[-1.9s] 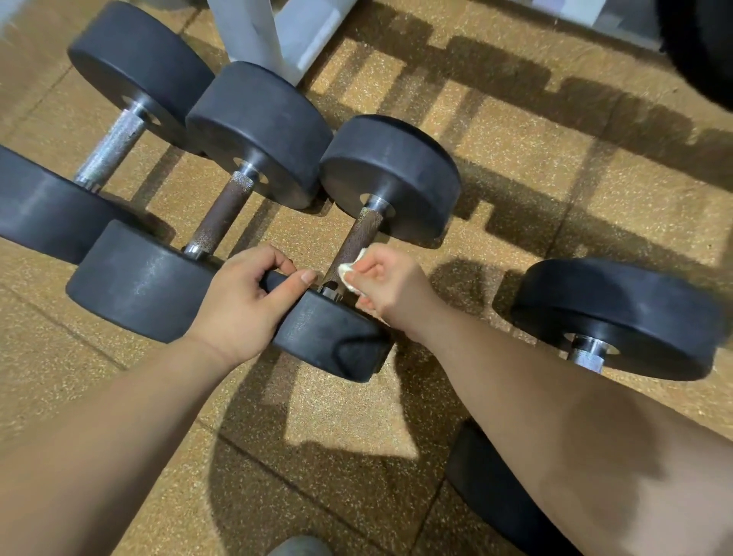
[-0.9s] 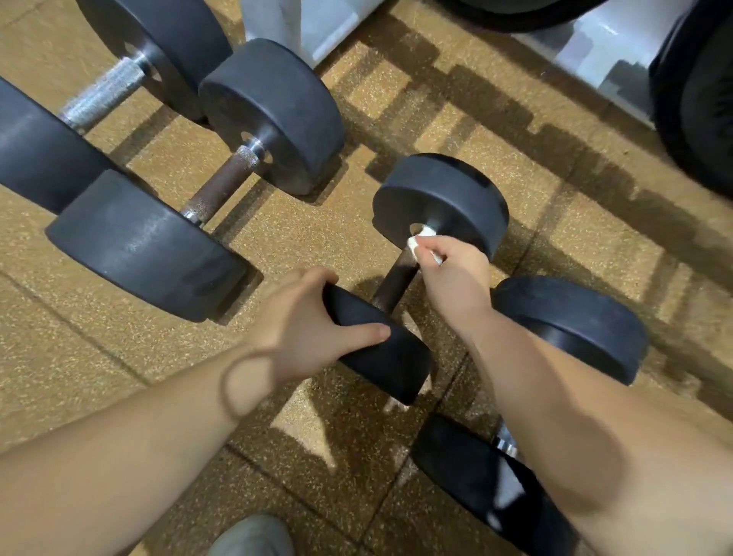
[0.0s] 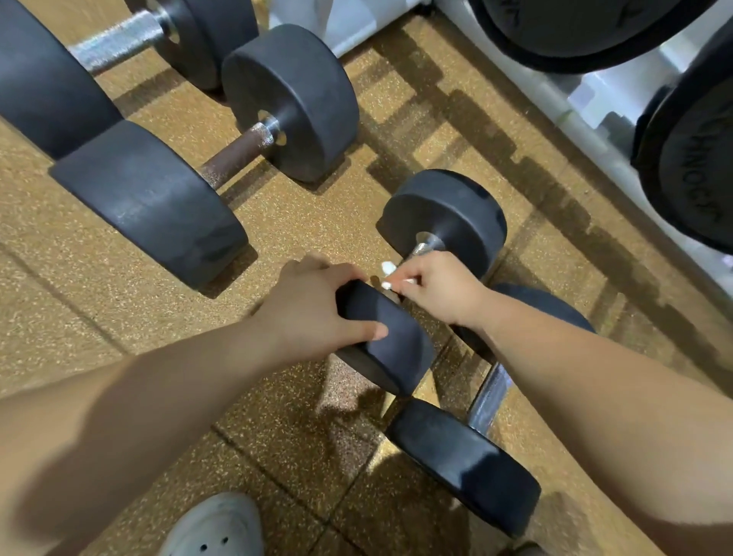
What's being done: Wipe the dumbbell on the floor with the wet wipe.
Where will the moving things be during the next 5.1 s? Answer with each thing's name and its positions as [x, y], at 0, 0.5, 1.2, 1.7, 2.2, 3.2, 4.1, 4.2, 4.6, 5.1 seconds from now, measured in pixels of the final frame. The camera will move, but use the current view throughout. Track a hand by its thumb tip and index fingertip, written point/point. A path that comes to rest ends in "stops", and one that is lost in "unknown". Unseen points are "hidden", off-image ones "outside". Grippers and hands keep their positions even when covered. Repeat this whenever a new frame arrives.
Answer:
small white wet wipe: [389, 274] [407, 273] [398, 287] [431, 264] [403, 263] [393, 228] [375, 222] [353, 256] [401, 250] [563, 149]
small black dumbbell with rusty handle: [407, 275] [419, 283] [422, 289] [423, 287] [400, 275] [362, 238] [354, 231] [359, 229] [371, 232] [382, 247]
left hand: [386, 329]/[366, 276] [413, 362]/[368, 297] [418, 374]/[377, 302] [419, 384]/[395, 308] [374, 323]/[353, 273] [380, 277]/[329, 219] [360, 257]/[313, 208] [364, 256]/[313, 208] [388, 258]/[333, 221] [397, 122]/[280, 144]
right hand: [394, 284]/[391, 285] [409, 281]/[402, 283] [401, 292]/[396, 297] [436, 270]/[426, 272] [413, 272]/[404, 269] [379, 229]/[387, 228] [376, 224]/[370, 223] [353, 255]/[347, 256] [401, 246]/[396, 247] [531, 139]/[551, 135]

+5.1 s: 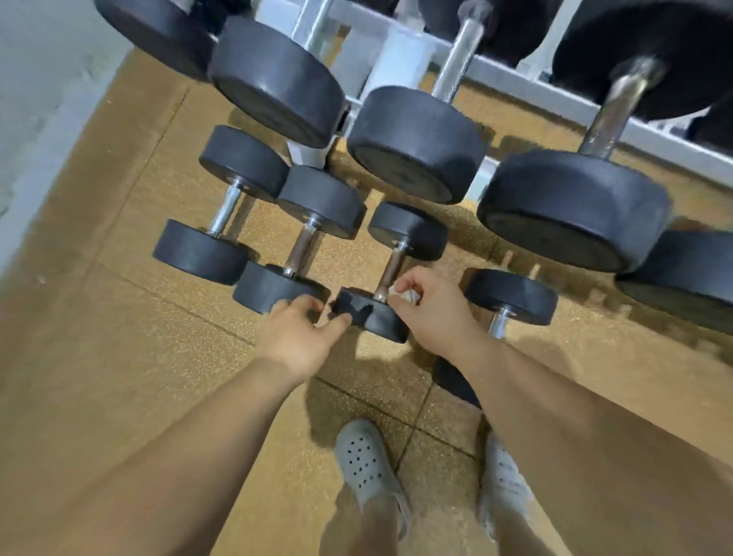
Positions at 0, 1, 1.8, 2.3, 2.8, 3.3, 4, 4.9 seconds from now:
small white wet wipe: [403, 295] [283, 276] [307, 248] [299, 237] [293, 251] [292, 260] [302, 229] [297, 230]
large black dumbbell with rusty handle: [300, 249] [300, 248] [317, 247] [316, 250] [318, 250] [319, 245] [307, 244] [295, 239]
left hand: [350, 310]/[323, 310] [234, 271]/[226, 261] [277, 261]/[259, 267] [270, 259]/[257, 264] [272, 261]/[259, 265] [273, 260]/[258, 264] [281, 277]/[272, 248] [258, 269]/[259, 242]
right hand: [393, 294]/[397, 293] [274, 275]/[281, 280] [300, 249]/[302, 251] [299, 239]/[298, 237] [293, 252]/[292, 249] [287, 263]/[287, 263] [302, 231]/[300, 230] [297, 229]/[295, 231]

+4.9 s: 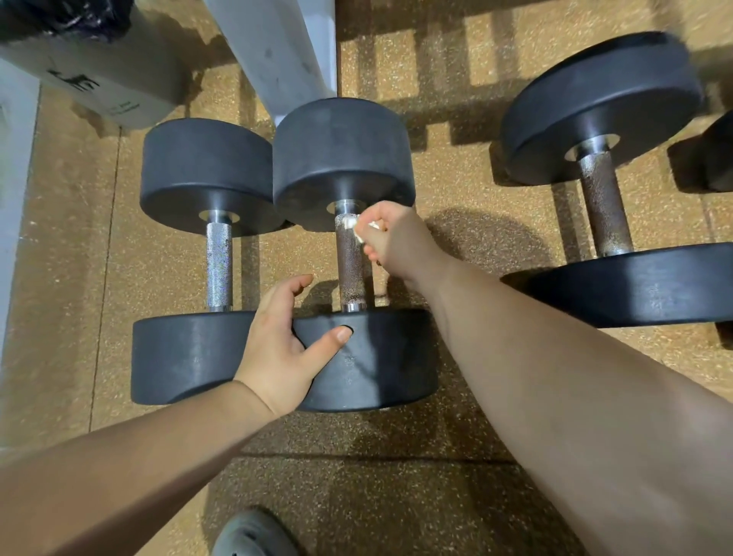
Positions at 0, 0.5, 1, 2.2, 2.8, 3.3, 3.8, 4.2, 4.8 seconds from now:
small white wet wipe: [362, 226] [349, 237] [341, 266] [406, 215] [432, 262] [437, 279] [419, 264] [428, 221] [419, 239]
large black dumbbell with rusty handle: [350, 260] [348, 261] [345, 260] [385, 261] [414, 256] stops
left hand: [341, 321]/[312, 278] [341, 325]/[311, 279] [355, 321]/[315, 277] [397, 331]/[347, 291] [422, 334]/[385, 268] [424, 337]/[391, 283] [425, 337]/[370, 253] [425, 338]/[376, 253] [425, 338]/[381, 258]
right hand: [360, 226]/[359, 228] [348, 244]/[351, 244] [346, 262]/[342, 261] [408, 218]/[398, 207] [442, 262]/[426, 260] [444, 272]/[433, 280] [434, 265]/[425, 272] [439, 218]/[423, 209] [420, 245]/[442, 252]

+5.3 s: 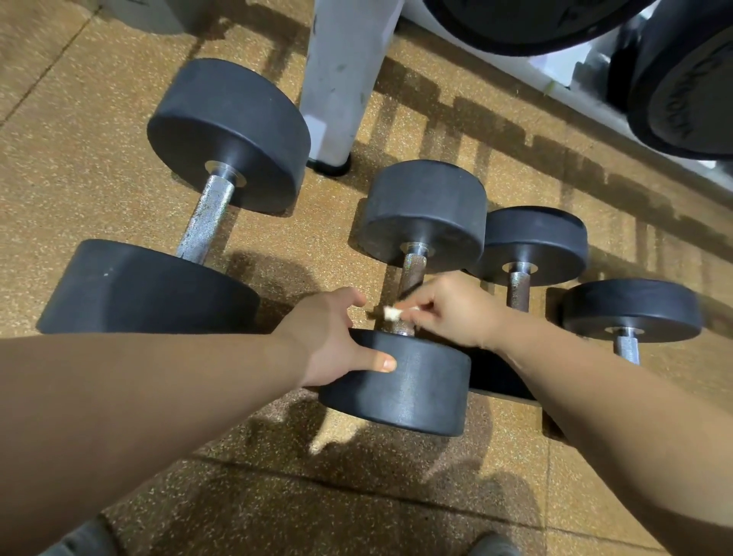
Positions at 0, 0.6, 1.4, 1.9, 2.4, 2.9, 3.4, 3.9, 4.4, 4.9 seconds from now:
small white wet wipe: [393, 313] [405, 308] [400, 275] [399, 280] [426, 282] [400, 301] [373, 284] [375, 247] [376, 258] [331, 235]
large black dumbbell with rusty handle: [408, 293] [409, 293] [408, 294] [408, 294] [408, 292] [380, 282] [357, 277] stops
left hand: [393, 362]/[368, 301] [392, 361]/[374, 310] [392, 360]/[373, 311] [393, 359]/[377, 309] [438, 438]/[445, 368] [402, 422]/[394, 334] [389, 349]/[344, 329] [375, 347]/[346, 319] [374, 347]/[348, 322] [264, 257]/[232, 247]
right hand: [405, 317]/[396, 311] [416, 311]/[398, 295] [413, 276]/[404, 271] [414, 284]/[403, 277] [409, 283]/[415, 285] [386, 303]/[387, 305] [361, 287]/[361, 291] [370, 246]/[365, 247] [369, 255]/[368, 260] [327, 243]/[324, 228]

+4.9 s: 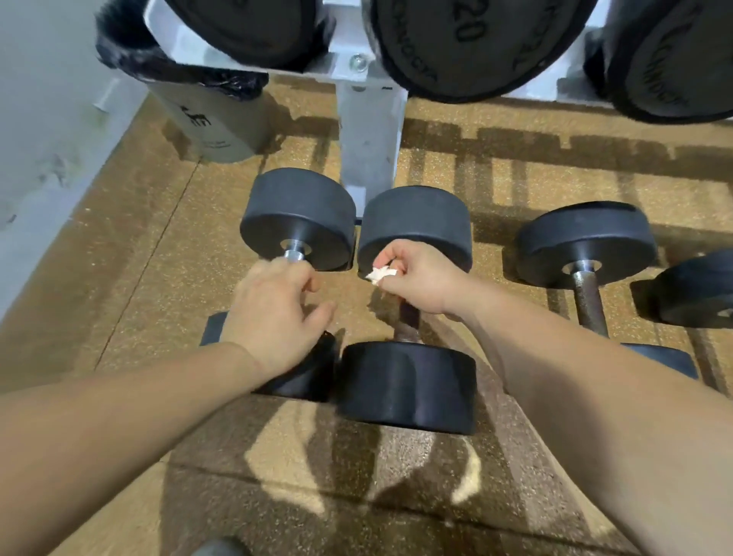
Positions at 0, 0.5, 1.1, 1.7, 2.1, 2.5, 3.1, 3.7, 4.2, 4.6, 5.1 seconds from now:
small white wet wipe: [381, 274] [307, 280] [268, 290] hidden hidden hidden [239, 279] [239, 249] [211, 254] [200, 252] [207, 259]
large black dumbbell with chrome handle: [286, 284] [286, 284] [282, 281] [277, 283] [273, 284] [272, 283] [255, 282] [243, 282] [218, 281] [205, 277] [205, 276]
left hand: [331, 300]/[307, 298] [280, 298]/[257, 302] [241, 290]/[250, 294] [228, 287]/[241, 297] [219, 288]/[234, 297] [221, 287]/[233, 295] [194, 287]/[195, 296] [236, 285]/[205, 277] [160, 273]/[153, 285] [175, 273]/[148, 278] [172, 273]/[147, 280]
right hand: [380, 281]/[375, 270] [299, 291]/[302, 283] [273, 290]/[270, 290] [276, 310]/[271, 315] [264, 307]/[257, 312] [263, 302]/[256, 306] [246, 280]/[241, 277] [243, 249]/[240, 247] [214, 256]/[212, 256] [208, 251]/[201, 250] [193, 278]/[188, 282]

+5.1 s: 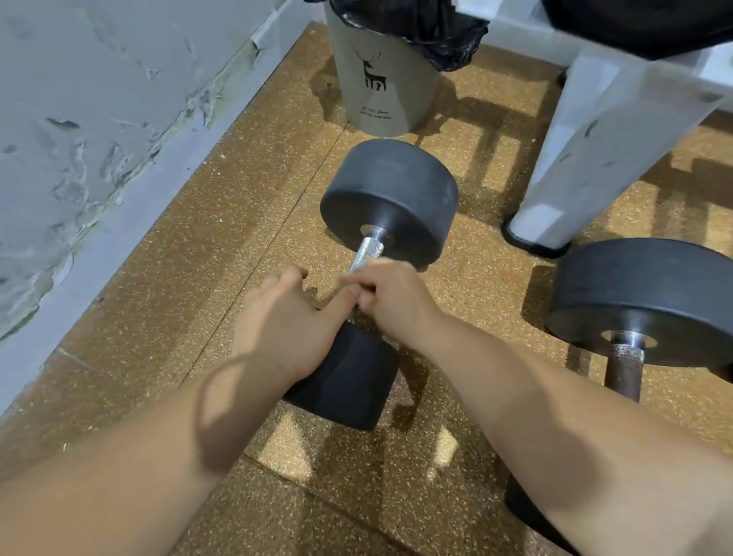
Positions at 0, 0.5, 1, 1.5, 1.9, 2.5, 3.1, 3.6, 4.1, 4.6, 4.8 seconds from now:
small white wet wipe: [368, 260] [376, 271] [385, 283] [436, 271] [454, 280] [464, 301] [465, 331] [501, 297] [518, 335] [510, 376] [517, 317]
large black dumbbell with chrome handle: [357, 277] [361, 282] [394, 296] [435, 316] [460, 326] [466, 328] [478, 334] [504, 340] [535, 355] stops
left hand: [356, 283]/[304, 271] [361, 282]/[314, 279] [342, 295]/[325, 296] [399, 325]/[381, 323] [457, 350]/[411, 317] [490, 394]/[444, 327] [477, 374]/[437, 314] [542, 405]/[476, 334] [547, 419]/[502, 346] [556, 439]/[471, 344] [554, 436]/[472, 345]
right hand: [355, 283]/[344, 283] [361, 299]/[349, 295] [393, 285]/[385, 278] [445, 274]/[438, 262] [462, 283]/[457, 283] [475, 306]/[466, 303] [480, 336]/[469, 331] [510, 296]/[504, 296] [526, 336]/[517, 337] [524, 376]/[513, 377] [524, 320]/[514, 320]

